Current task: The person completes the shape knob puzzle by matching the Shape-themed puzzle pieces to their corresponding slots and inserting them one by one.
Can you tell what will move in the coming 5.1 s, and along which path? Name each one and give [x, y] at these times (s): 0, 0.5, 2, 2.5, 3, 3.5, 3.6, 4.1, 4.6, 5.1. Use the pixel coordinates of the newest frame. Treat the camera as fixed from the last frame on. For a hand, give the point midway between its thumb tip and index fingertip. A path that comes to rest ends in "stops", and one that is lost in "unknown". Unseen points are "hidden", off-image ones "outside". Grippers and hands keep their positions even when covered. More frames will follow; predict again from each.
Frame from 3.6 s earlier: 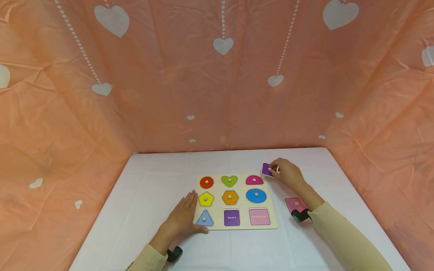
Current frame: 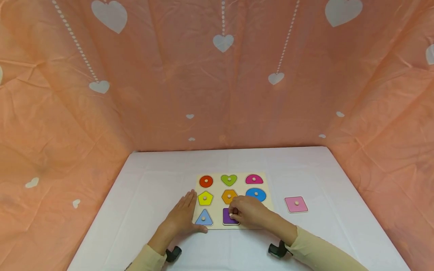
right hand: [228, 218] [228, 218] [243, 214] [255, 207] [271, 200] [281, 201] [285, 201] [290, 205] stops

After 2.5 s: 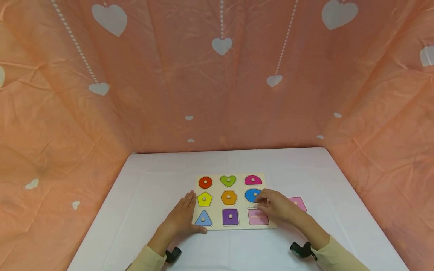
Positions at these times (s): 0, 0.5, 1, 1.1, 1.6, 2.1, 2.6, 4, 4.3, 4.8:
pink rectangle puzzle piece: [296, 204] [296, 204] [296, 204] [296, 204] [295, 205] [295, 205] [295, 205] [268, 212] [264, 214] [260, 215]
right hand: [254, 207] [270, 200] [280, 201] [284, 201] [289, 205] [292, 206] [292, 205] [266, 214] [262, 215] [258, 217]

